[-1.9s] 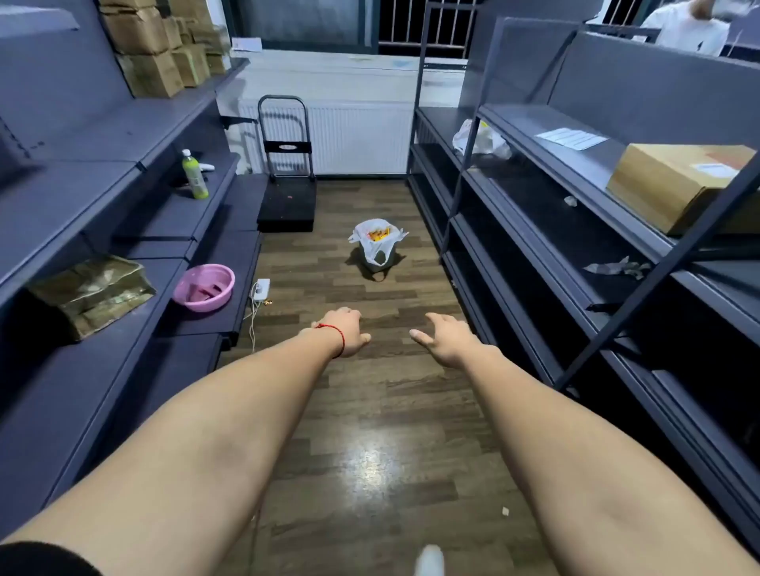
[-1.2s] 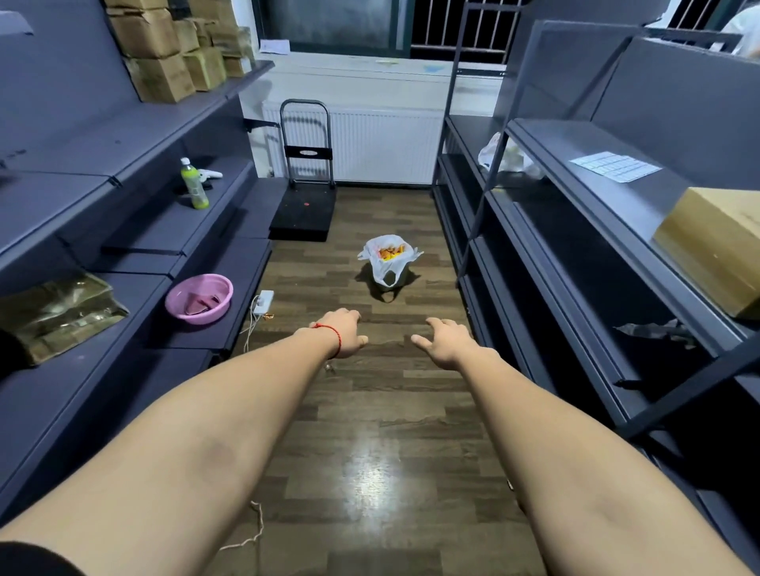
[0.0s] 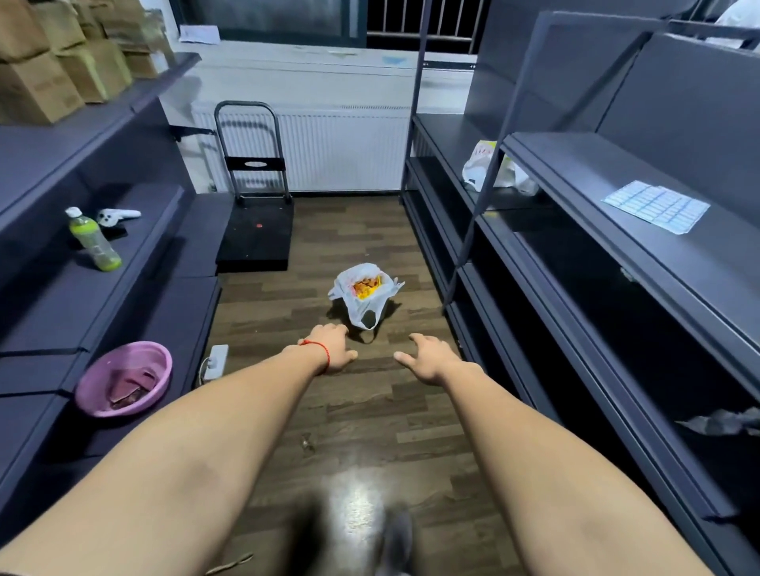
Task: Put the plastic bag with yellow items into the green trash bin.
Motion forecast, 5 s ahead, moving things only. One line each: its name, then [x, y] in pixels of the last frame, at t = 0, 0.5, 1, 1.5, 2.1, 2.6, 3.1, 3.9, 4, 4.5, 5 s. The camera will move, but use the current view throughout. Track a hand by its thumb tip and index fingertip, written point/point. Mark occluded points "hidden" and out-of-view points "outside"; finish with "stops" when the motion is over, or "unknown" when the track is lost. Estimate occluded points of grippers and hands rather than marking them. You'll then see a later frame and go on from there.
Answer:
left hand: [356, 354]/[342, 332] [373, 283]/[358, 271] [374, 257]/[361, 247] [360, 217]/[350, 212] [368, 198]/[358, 192] [370, 200]/[360, 197] [366, 218]/[361, 213] [351, 265]/[348, 253] [352, 270]/[351, 258] [356, 276]/[356, 266] [351, 276]/[350, 267]
right hand: [395, 352]/[413, 335] [405, 278]/[416, 269] [401, 251]/[411, 245] [383, 211]/[394, 208] [383, 189]/[390, 189] [386, 195]/[389, 193] [386, 211]/[388, 208] [376, 264]/[380, 257] [376, 271]/[379, 263] [380, 288]/[378, 277] [374, 281]/[370, 269]

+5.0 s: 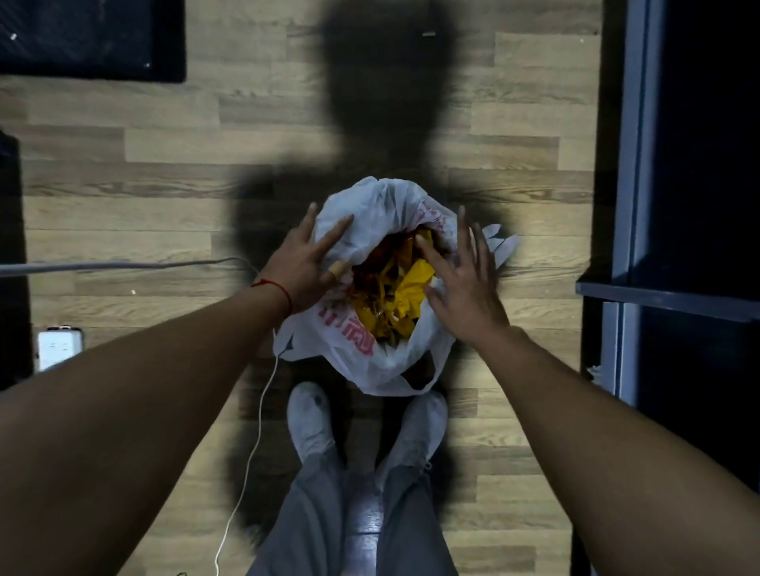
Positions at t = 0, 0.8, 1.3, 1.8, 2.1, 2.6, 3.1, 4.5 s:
white plastic bag with yellow contents: [382, 285] [392, 305] [383, 300] [381, 293] [380, 293] [376, 296] [373, 316] [382, 318]
left hand: [349, 260]/[349, 212] [359, 301]/[350, 246] [350, 280]/[343, 226] [334, 201]/[324, 178] [350, 223]/[334, 189] [343, 226]/[343, 183] [341, 286]/[326, 233] [405, 311]/[406, 301]
right hand: [429, 285]/[423, 233] [460, 346]/[484, 326] [399, 292]/[439, 231] [406, 279]/[446, 224] [406, 285]/[445, 235] [410, 304]/[441, 236] [427, 366]/[501, 278] [435, 289]/[459, 248]

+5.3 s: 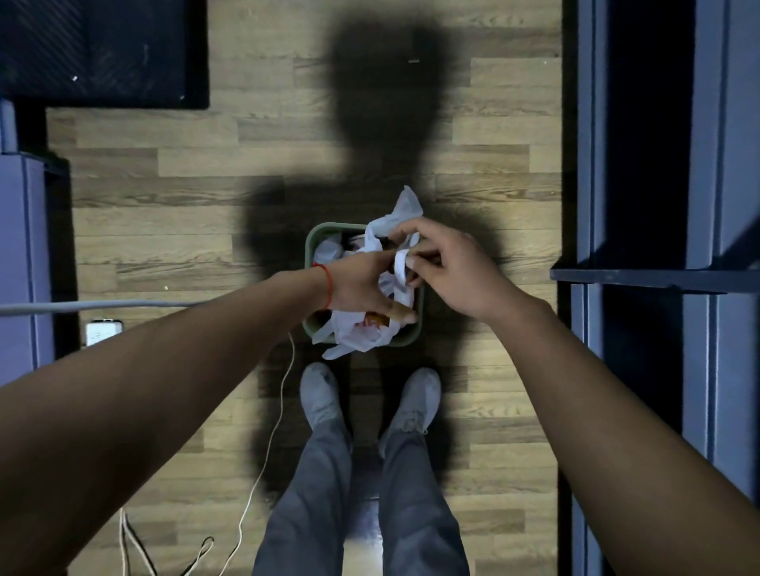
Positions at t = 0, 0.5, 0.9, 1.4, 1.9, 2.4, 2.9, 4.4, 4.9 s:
white plastic bag with yellow contents: [369, 289] [368, 289] [367, 292] [367, 287] [358, 291] [354, 291] [356, 291] [367, 298] [368, 298]
left hand: [415, 312]/[417, 279] [398, 256]/[375, 291] [398, 251]/[387, 289] [384, 279]/[358, 284] [350, 292]/[365, 279] [340, 273]/[338, 259] [333, 245]/[336, 250] [391, 285]/[377, 286] [377, 293]/[388, 239]
right hand: [410, 259]/[389, 243] [401, 278]/[397, 259] [406, 300]/[405, 296] [408, 257]/[395, 247] [368, 271]/[360, 278] [344, 309]/[341, 278] [358, 250]/[355, 250] [401, 280]/[396, 282] [389, 281]/[384, 281]

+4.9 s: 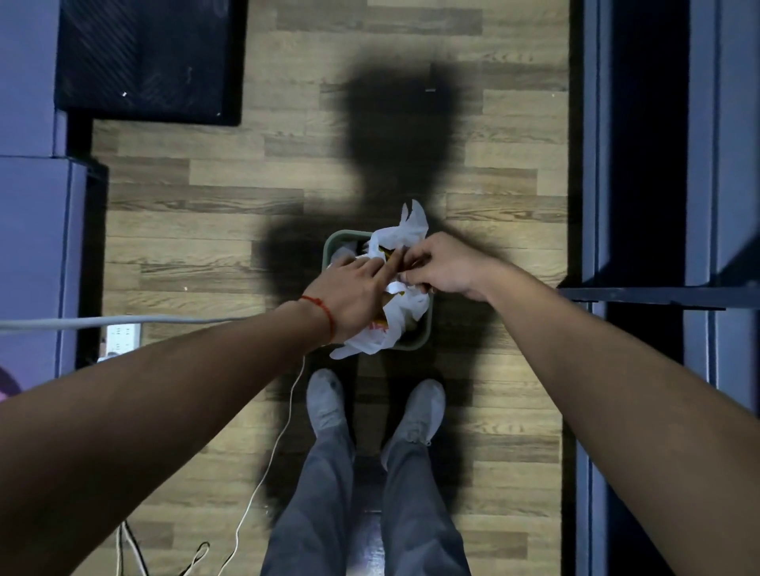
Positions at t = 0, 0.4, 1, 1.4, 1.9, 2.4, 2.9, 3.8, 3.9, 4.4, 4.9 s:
left hand: [391, 290]/[403, 241] [399, 277]/[399, 295] [384, 304]/[390, 305] [369, 295]/[374, 281] [355, 307]/[368, 292] [305, 330]/[313, 315] [348, 293]/[341, 306] [321, 302]/[326, 262] [319, 313]/[330, 261] [331, 292]/[322, 233] [284, 289]/[289, 247]
right hand: [403, 279]/[398, 279] [412, 281]/[410, 279] [425, 283]/[408, 277] [381, 260]/[377, 273] [388, 267]/[379, 270] [464, 271]/[464, 273] [436, 280]/[433, 276] [424, 300]/[440, 286] [438, 298]/[445, 284] [474, 295]/[473, 230] [496, 316]/[497, 267]

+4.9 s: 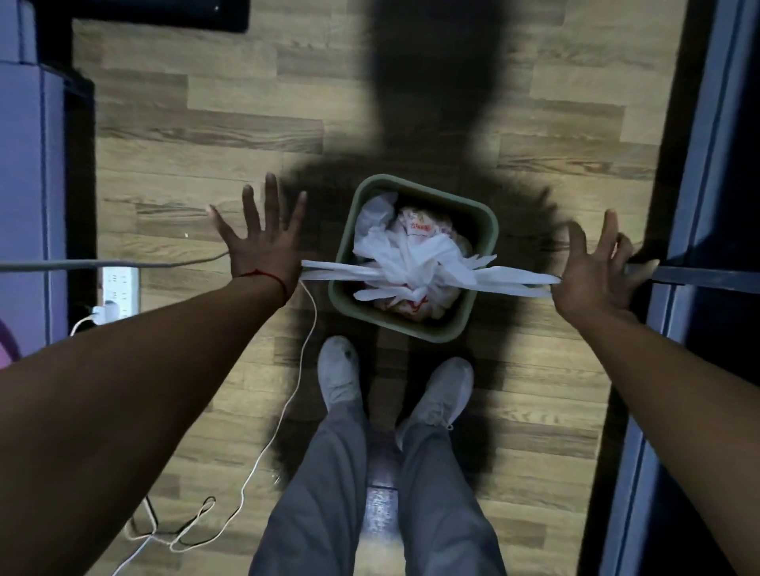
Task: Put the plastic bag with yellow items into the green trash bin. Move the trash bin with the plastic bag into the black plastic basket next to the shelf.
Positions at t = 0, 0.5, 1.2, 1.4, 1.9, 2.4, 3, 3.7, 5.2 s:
white plastic bag with yellow contents: [411, 262] [420, 257] [413, 265] [411, 262] [406, 265] [383, 288] hidden hidden hidden
left hand: [293, 245]/[301, 190] [367, 319]/[363, 310] [394, 356]/[395, 314] [398, 342]/[395, 291] [347, 287]/[332, 234] [289, 304]/[266, 257] unknown
right hand: [562, 297]/[573, 233] [423, 345]/[425, 329] [419, 342]/[403, 312] [421, 312]/[413, 294] [410, 337]/[421, 248] [375, 389]/[395, 244] unknown

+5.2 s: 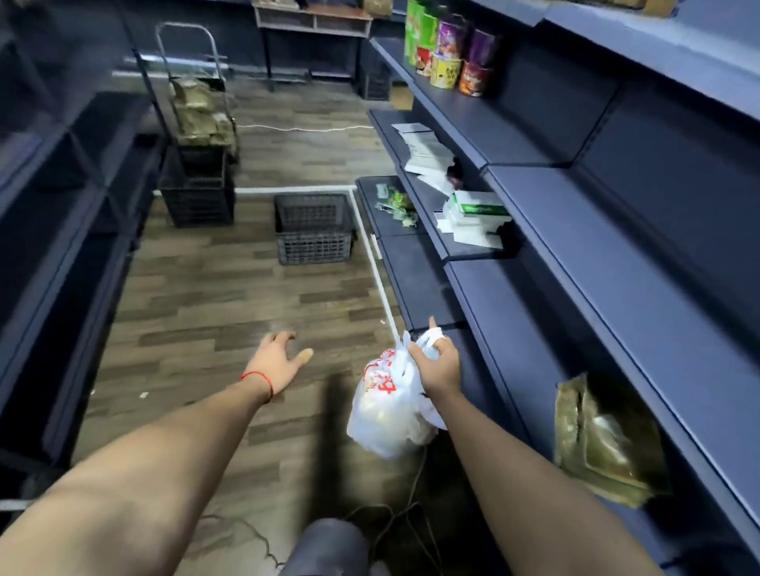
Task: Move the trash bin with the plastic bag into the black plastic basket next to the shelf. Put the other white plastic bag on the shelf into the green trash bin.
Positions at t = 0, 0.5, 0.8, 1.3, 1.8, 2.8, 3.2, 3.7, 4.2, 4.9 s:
white plastic bag with yellow contents: [393, 404] [397, 354] [377, 304] [337, 197] [340, 186] [310, 128] [307, 125] [308, 136] [303, 178] [300, 175]
left hand: [309, 356]/[294, 342] [318, 315]/[302, 307] [314, 260]/[300, 255] [298, 203]/[287, 201] [306, 161]/[294, 162] [289, 124]/[280, 128] [286, 122]/[278, 128] [289, 134]/[281, 140] [292, 166]/[286, 180] [288, 169]/[282, 175]
right hand: [408, 345]/[419, 355] [400, 290]/[411, 297] [375, 244]/[385, 255] [347, 161]/[354, 176] [339, 150]/[343, 160] [319, 107]/[324, 113] [311, 107]/[316, 110] [308, 134]/[313, 134] [308, 180]/[311, 175] [299, 177]/[303, 181]

